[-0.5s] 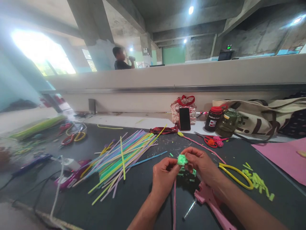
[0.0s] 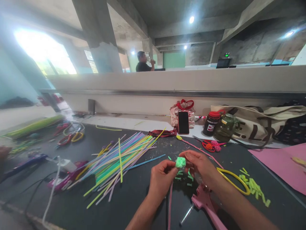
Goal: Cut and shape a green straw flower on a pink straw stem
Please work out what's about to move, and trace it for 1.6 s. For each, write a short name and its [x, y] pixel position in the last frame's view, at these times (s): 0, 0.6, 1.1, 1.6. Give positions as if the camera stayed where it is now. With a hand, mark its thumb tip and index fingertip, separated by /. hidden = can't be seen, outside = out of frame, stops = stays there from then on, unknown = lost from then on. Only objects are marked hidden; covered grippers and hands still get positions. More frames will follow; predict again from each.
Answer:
right hand: [184, 154]/[180, 157] [182, 157]/[178, 161] [182, 164]/[179, 156] [181, 169]/[177, 160]

